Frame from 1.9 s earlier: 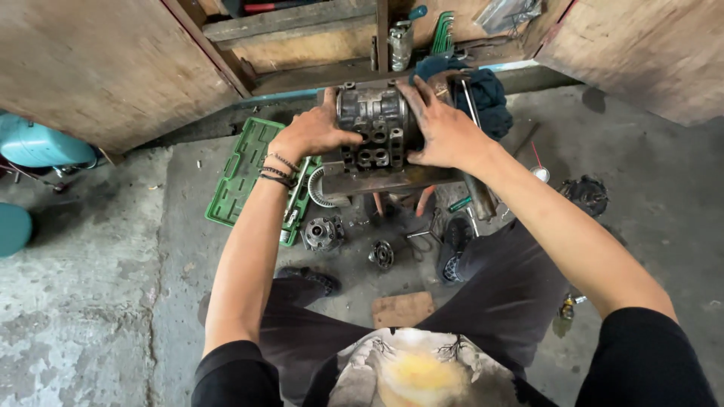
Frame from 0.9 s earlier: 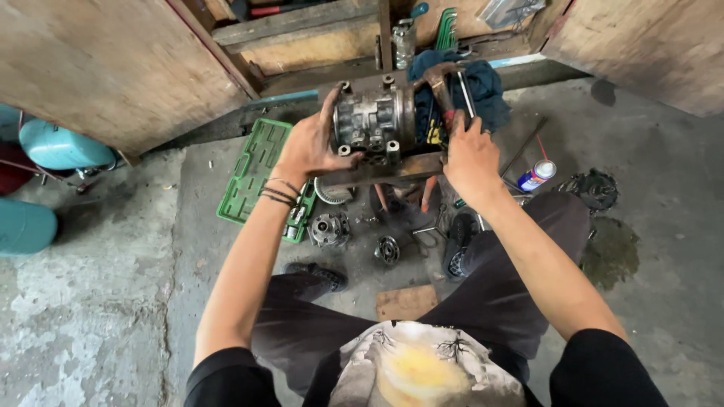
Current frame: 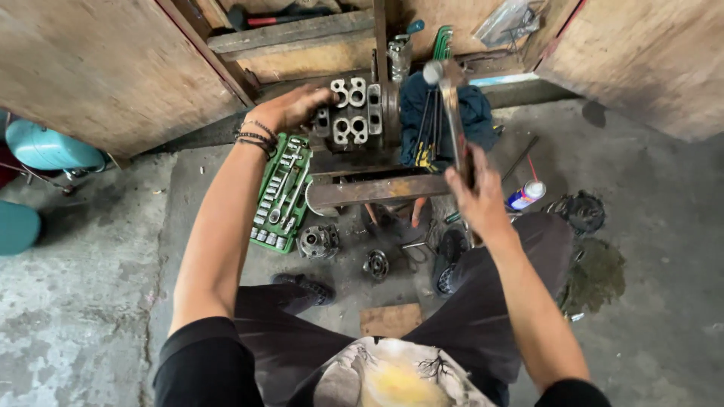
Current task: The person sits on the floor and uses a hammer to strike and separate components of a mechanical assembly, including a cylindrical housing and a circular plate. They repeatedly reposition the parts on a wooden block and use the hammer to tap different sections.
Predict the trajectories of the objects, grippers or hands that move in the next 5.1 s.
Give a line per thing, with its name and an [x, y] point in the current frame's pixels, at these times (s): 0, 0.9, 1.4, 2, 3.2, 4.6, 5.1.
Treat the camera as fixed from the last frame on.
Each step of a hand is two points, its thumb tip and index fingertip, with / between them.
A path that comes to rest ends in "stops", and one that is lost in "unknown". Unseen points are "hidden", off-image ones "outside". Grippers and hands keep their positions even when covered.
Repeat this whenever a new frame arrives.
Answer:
claw hammer: [456, 130] [409, 195] [358, 213] [408, 189] [435, 157] [443, 159] [443, 159]
left hand: [327, 97]/[324, 99] [321, 95]/[330, 104] [322, 87]/[325, 104] [323, 85]/[327, 101] [321, 90]/[332, 105] [331, 89]/[328, 116] [321, 86]/[332, 102]
right hand: [445, 170]/[458, 146] [438, 224]/[443, 205] [400, 237]/[394, 209] [429, 206]/[432, 190] [443, 186]/[454, 176] [382, 150]/[369, 78] [396, 146]/[376, 76]

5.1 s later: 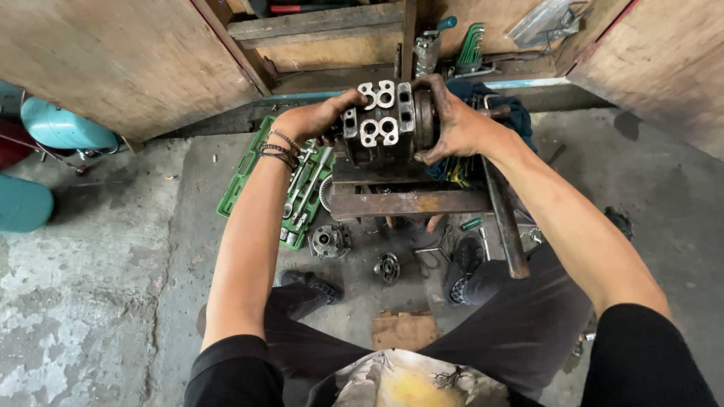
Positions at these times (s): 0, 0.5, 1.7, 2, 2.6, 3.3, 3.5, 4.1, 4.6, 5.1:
cylindrical metal compressor housing: [378, 124] [384, 114] [383, 120] [383, 118] [380, 118] [378, 117] [378, 118] [377, 121] [376, 135] [362, 148]
round metal end cover: [425, 119] [432, 109] [428, 121] [429, 116] [429, 114] [428, 115] [427, 116] [425, 116] [421, 121] [444, 118]
left hand: [359, 95]/[365, 110] [362, 82]/[364, 99] [363, 87]/[362, 116] [359, 82]/[362, 107] [356, 86]/[361, 107] [366, 83]/[355, 120] [365, 82]/[354, 120] [367, 93]/[358, 123] [366, 138]/[347, 115] [352, 162]/[328, 114]
right hand: [430, 160]/[415, 86] [433, 148]/[421, 75] [416, 158]/[421, 89] [420, 155]/[423, 82] [427, 156]/[420, 76] [417, 156]/[410, 80] [415, 154]/[407, 82] [419, 160]/[407, 78] [420, 168]/[404, 92] [434, 163]/[436, 87]

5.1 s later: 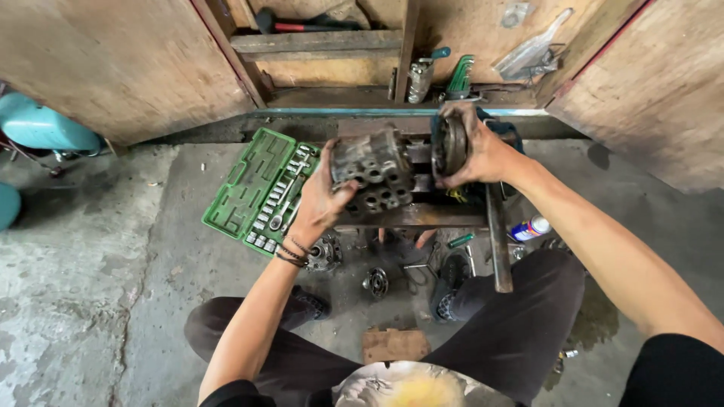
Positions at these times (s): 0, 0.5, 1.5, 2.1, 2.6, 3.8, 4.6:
cylindrical metal compressor housing: [371, 172] [370, 179] [399, 190] [424, 170] [433, 135] [409, 173] [406, 165]
round metal end cover: [449, 147] [460, 170] [443, 236] [474, 208] [493, 164] [456, 176] [456, 177]
left hand: [362, 186]/[338, 137] [351, 198]/[338, 143] [381, 215]/[377, 149] [402, 221]/[382, 148] [412, 196]/[391, 127] [395, 218]/[378, 150] [404, 212]/[385, 136]
right hand: [438, 189]/[444, 118] [442, 211]/[451, 121] [470, 240]/[448, 176] [469, 183]/[448, 148] [524, 142]/[502, 140] [436, 175]/[435, 136] [444, 158]/[448, 134]

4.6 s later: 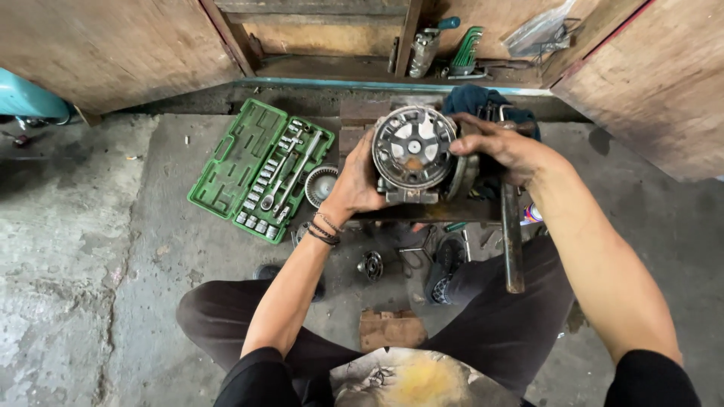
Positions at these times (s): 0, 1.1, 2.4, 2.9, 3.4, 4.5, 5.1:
cylindrical metal compressor housing: [413, 154] [423, 142] [422, 146] [422, 146] [422, 146] [420, 144] [428, 156]
round metal end cover: [464, 167] [481, 157] [338, 194] [357, 167] [347, 164] stops
left hand: [411, 204]/[392, 122] [411, 195]/[389, 125] [310, 167]/[312, 156] [331, 149]/[328, 142] [348, 161]/[329, 130] [397, 142]/[381, 120] [405, 160]/[391, 123]
right hand: [454, 148]/[456, 119] [460, 155]/[472, 110] [418, 268]/[418, 220] [451, 299]/[438, 268] [449, 277]/[445, 245] [452, 138]/[457, 116] [453, 163]/[468, 126]

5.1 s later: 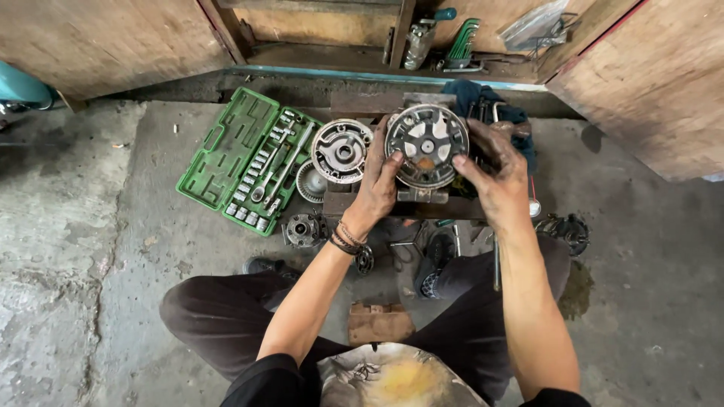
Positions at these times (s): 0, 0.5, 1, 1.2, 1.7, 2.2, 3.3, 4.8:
cylindrical metal compressor housing: [427, 153] [427, 157] [425, 144] [425, 137] [425, 134] [426, 134] [429, 134] [423, 139]
left hand: [403, 157]/[390, 118] [407, 162]/[395, 121] [403, 147]/[390, 112] [403, 141]/[389, 108] [403, 151]/[390, 117] [393, 126]/[389, 108] [408, 153]/[429, 141] [381, 139]/[377, 115]
right hand: [452, 160]/[468, 124] [452, 169]/[473, 131] [449, 150]/[466, 114] [450, 145]/[467, 111] [452, 132]/[459, 109] [468, 123]/[466, 116] [480, 124]/[470, 120] [479, 124]/[475, 103]

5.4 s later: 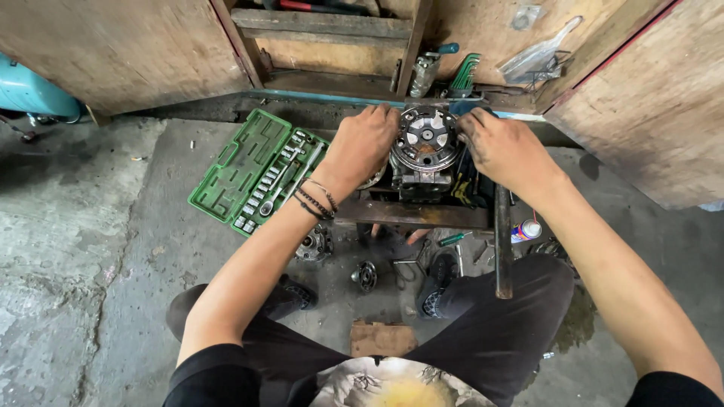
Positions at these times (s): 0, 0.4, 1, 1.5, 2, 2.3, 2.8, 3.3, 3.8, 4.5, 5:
claw hammer: [502, 210] [502, 210] [502, 207] [528, 189] [511, 195] [515, 194] [506, 192] [493, 182] [509, 176] [498, 189] [495, 189]
left hand: [390, 131]/[392, 117] [392, 138]/[396, 117] [448, 190]/[394, 120] [433, 192]/[409, 111] [424, 188]/[402, 107] [425, 187]/[404, 108] [428, 189]/[402, 109] [426, 187]/[401, 108] [423, 187]/[398, 110] [445, 158]/[424, 108] [441, 154]/[431, 129]
right hand: [467, 137]/[466, 130] [467, 128]/[461, 119] [485, 222]/[514, 211] [522, 192]/[515, 177] [511, 189]/[494, 184] [510, 193]/[494, 188] [506, 191]/[488, 185] [497, 208]/[504, 179] [507, 203]/[517, 171] [484, 211]/[502, 189] [477, 211]/[497, 187]

